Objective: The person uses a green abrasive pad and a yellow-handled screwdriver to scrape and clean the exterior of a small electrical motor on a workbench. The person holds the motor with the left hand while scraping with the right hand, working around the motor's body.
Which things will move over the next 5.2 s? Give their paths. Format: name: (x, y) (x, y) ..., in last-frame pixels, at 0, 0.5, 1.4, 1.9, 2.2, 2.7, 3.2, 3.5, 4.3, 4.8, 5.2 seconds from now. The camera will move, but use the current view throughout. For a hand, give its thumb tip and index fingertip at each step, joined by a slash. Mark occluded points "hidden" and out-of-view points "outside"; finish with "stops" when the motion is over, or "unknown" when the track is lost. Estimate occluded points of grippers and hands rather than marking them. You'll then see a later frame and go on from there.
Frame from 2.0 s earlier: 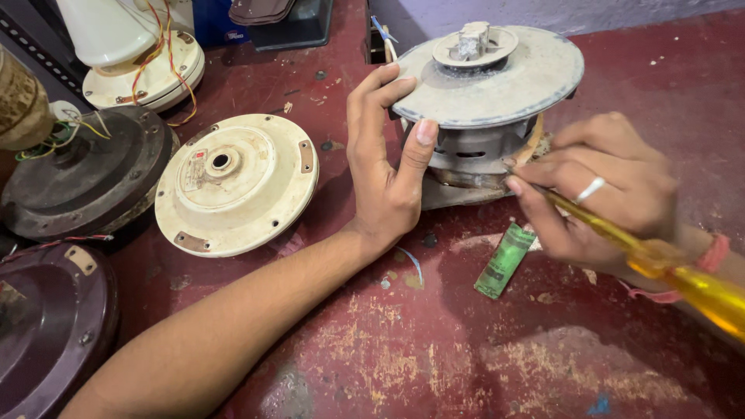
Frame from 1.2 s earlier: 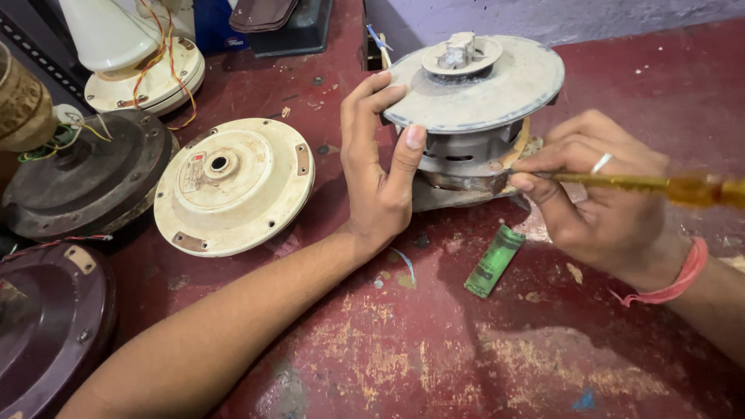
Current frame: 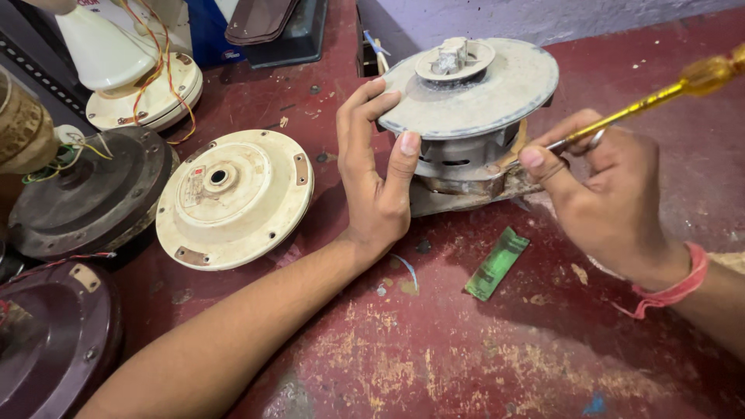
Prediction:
yellow-handled screwdriver: (647, 101) (642, 100) (642, 148) (647, 150) (644, 141) (629, 220) (635, 228) (642, 205) (639, 210) (635, 220) (633, 215)
right hand: (534, 150)/(539, 159) (529, 141)/(529, 155) (524, 168)/(530, 164) (526, 167)/(532, 166) (522, 160)/(526, 167) (524, 183)/(523, 169) (527, 185)/(530, 178) (530, 183)/(538, 183) (533, 180)/(544, 184) (528, 178)/(539, 179) (526, 174)/(543, 182)

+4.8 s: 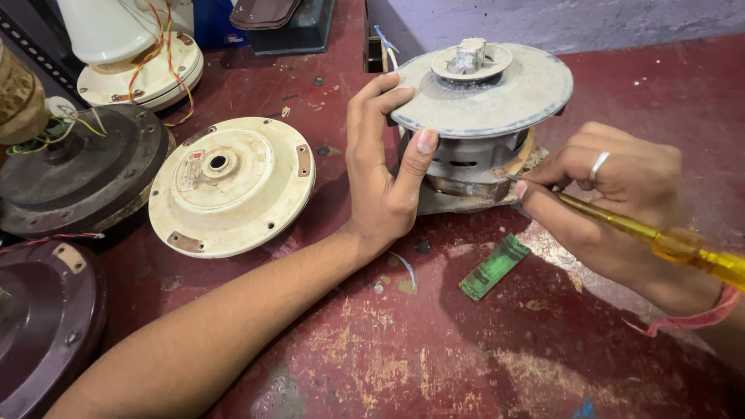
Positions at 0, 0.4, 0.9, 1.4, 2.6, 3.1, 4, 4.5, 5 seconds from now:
yellow-handled screwdriver: (637, 229) (635, 224) (642, 225) (642, 228) (636, 223) (634, 220) (648, 222) (639, 229) (647, 211)
right hand: (535, 182)/(545, 184) (533, 178)/(549, 187) (540, 179)/(546, 186) (540, 177)/(549, 184) (530, 182)/(539, 182) (533, 180)/(544, 181) (539, 180)/(543, 183) (527, 180)/(538, 181) (547, 168)/(550, 179)

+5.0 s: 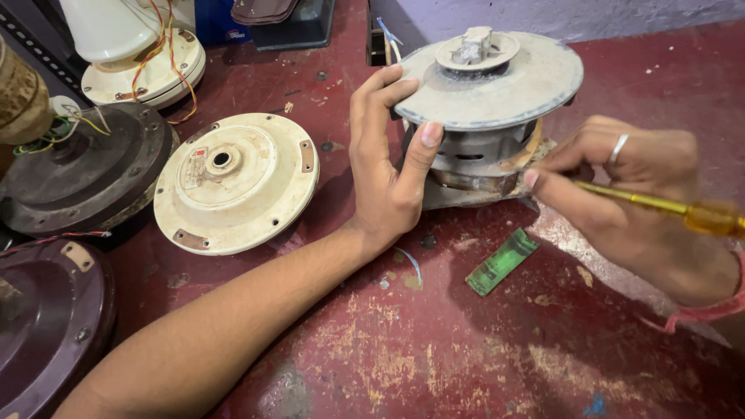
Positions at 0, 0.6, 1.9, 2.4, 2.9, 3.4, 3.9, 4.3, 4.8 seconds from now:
yellow-handled screwdriver: (654, 203) (657, 190) (655, 191) (658, 186) (657, 193) (648, 212) (659, 204) (651, 202) (649, 202)
right hand: (552, 160)/(554, 171) (551, 166)/(550, 175) (540, 168)/(545, 175) (539, 165)/(542, 173) (546, 162)/(552, 171) (537, 181)/(543, 180) (535, 174)/(545, 174) (541, 169)/(548, 167) (539, 175)/(545, 173)

